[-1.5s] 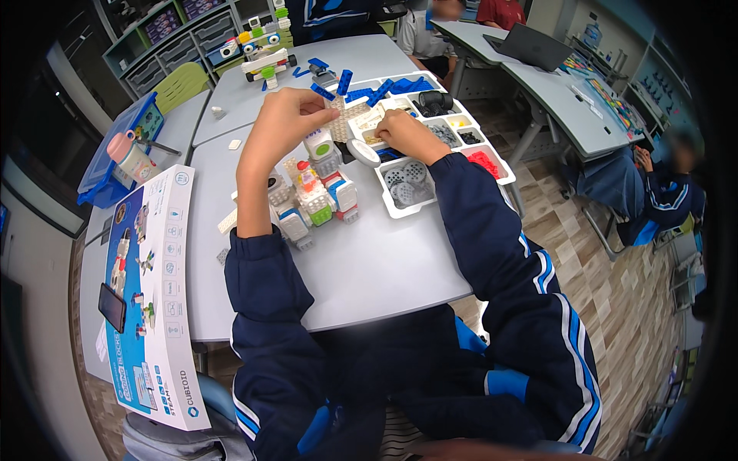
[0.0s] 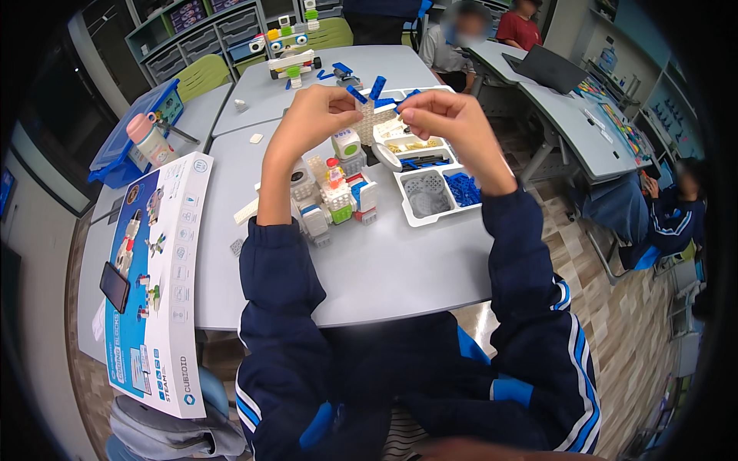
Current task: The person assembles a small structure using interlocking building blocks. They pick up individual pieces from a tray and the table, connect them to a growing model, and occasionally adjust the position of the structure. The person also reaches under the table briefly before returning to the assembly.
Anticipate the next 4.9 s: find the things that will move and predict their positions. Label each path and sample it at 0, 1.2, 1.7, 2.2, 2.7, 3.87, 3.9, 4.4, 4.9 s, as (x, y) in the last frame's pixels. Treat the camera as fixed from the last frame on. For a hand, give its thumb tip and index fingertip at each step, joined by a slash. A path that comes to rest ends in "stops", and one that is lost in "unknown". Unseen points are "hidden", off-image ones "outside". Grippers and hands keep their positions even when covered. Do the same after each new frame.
right hand: (409, 115)/(403, 111) (374, 114)/(379, 110) (372, 117)/(378, 116) (379, 114)/(385, 109) (379, 120)/(384, 117) (376, 113)/(379, 121) (375, 113)/(379, 121) (373, 108)/(375, 119) (371, 109)/(372, 120)

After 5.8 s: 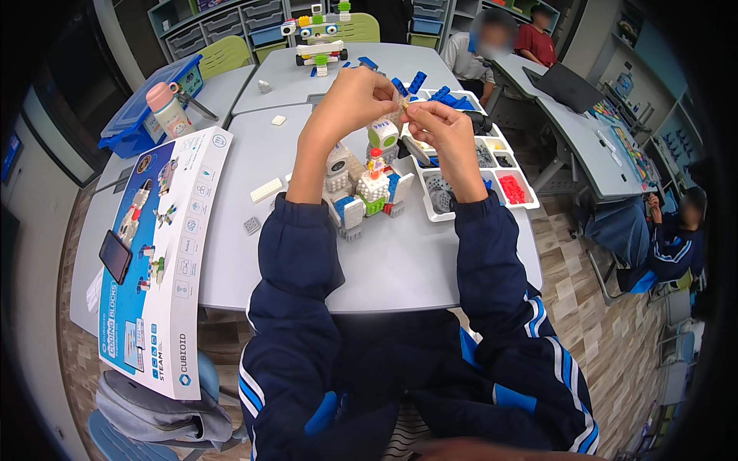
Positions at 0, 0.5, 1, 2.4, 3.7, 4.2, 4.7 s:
right hand: (411, 108)/(406, 109) (421, 112)/(427, 106) (419, 113)/(425, 107) (407, 112)/(413, 115) (464, 148)/(457, 145) (444, 160)/(444, 159) (440, 150)/(444, 151)

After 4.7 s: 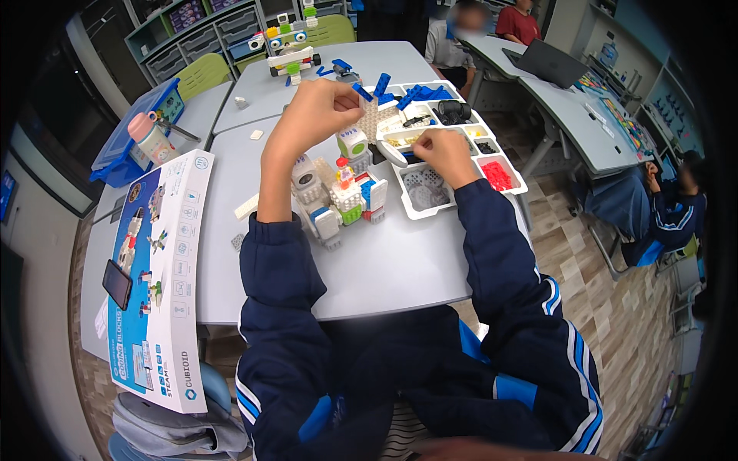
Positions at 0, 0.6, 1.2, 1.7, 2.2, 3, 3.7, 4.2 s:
blue beam piece: (382, 85) (387, 87) (388, 87) (389, 86) (390, 85) (397, 95) stops
left hand: (360, 113)/(357, 107) (367, 116)/(363, 108) (369, 116)/(363, 108) (367, 115)/(362, 105) (367, 113)/(364, 104) (375, 122)/(369, 114) (387, 138)/(368, 127) (379, 122)/(374, 117)
right hand: (417, 145)/(422, 145) (385, 118)/(385, 112) (379, 117)/(385, 114) (377, 117)/(384, 117) (380, 112)/(382, 115) (437, 117)/(435, 119) (470, 130)/(466, 122) (403, 126)/(396, 113)

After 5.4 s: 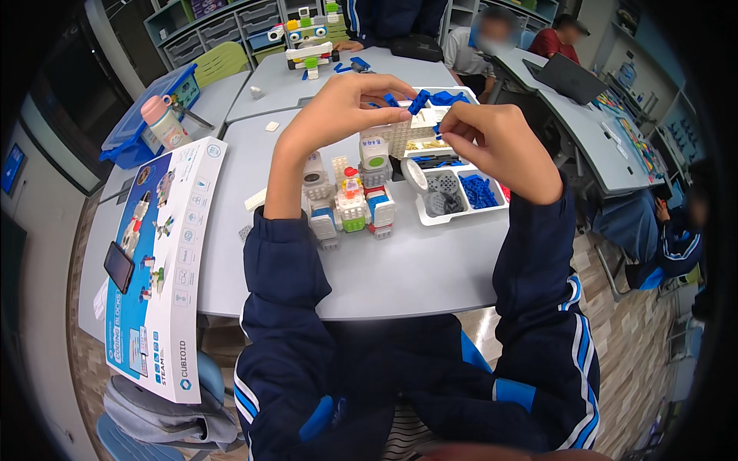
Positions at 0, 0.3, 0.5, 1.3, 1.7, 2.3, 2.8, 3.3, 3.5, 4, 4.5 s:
white building-block robot model: (361, 180) (361, 177) (362, 178) (360, 180) (376, 181) (365, 185) stops
small blue connector pin: (437, 133) (465, 92) hidden hidden hidden hidden hidden hidden hidden (359, 289) hidden
left hand: (410, 119)/(411, 96) (406, 116)/(409, 100) (404, 123)/(412, 103) (401, 124)/(398, 107) (394, 128)/(399, 103) (380, 147)/(379, 109) (352, 156)/(352, 135) (395, 224)/(413, 189) (412, 280)/(436, 271) (352, 308)/(360, 281) (288, 329)/(300, 281)
right hand: (449, 135)/(451, 127) (471, 94)/(468, 88) (468, 92)/(456, 78) (432, 120)/(432, 101) (469, 122)/(466, 111) (535, 307)/(528, 293) (486, 227)/(478, 209) (469, 246)/(483, 218) (463, 306)/(477, 288) (386, 316)/(385, 302) (485, 133)/(476, 125)

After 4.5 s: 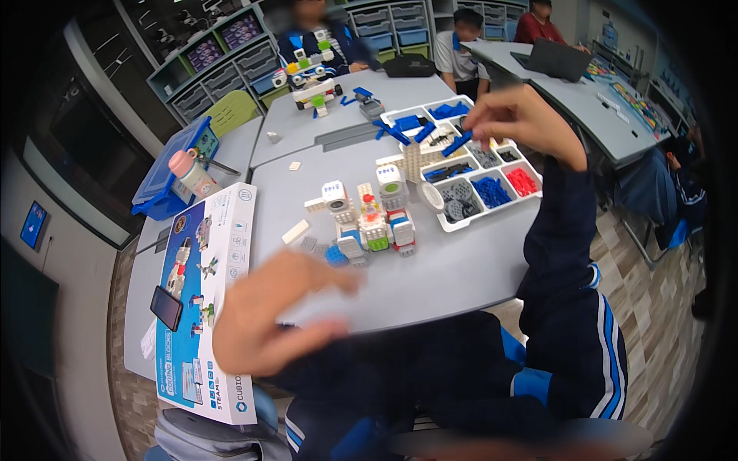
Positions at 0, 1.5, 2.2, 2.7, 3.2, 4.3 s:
small tan connector pin: hidden hidden hidden (457, 152) (457, 156) (411, 149)
left hand: (340, 324)/(346, 283) (289, 424)/(319, 431) (288, 419)/(318, 426) (300, 411)/(333, 421) (393, 171)/(376, 150) (402, 153)/(401, 145)
right hand: (479, 137)/(470, 131) (463, 154)/(453, 158) (461, 168)/(457, 161) (464, 151)/(465, 152) (475, 154)/(473, 153) (416, 157)/(423, 161)

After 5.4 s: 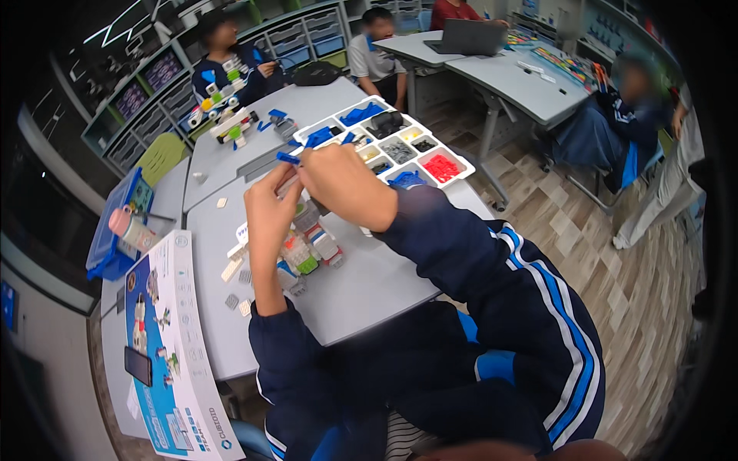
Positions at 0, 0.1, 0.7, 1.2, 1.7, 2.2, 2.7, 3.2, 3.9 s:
white building-block robot model: (302, 230) (299, 232) (299, 231) (297, 236) (278, 278) (269, 284) (274, 271) stops
left hand: (300, 174)/(295, 162) (297, 182)/(290, 168) (299, 179)/(292, 176) (299, 184)/(293, 185) (269, 239)/(263, 234) (264, 251)/(260, 245) (270, 230)/(264, 225) (271, 222)/(256, 193) (270, 218)/(264, 204)
right hand: (306, 175)/(313, 173) (301, 177)/(308, 164) (306, 172)/(313, 157) (371, 102)/(368, 100) (364, 160)/(361, 158) (324, 147)/(320, 147) (326, 147)/(322, 141) (302, 198)/(282, 190) (281, 208)/(272, 196)

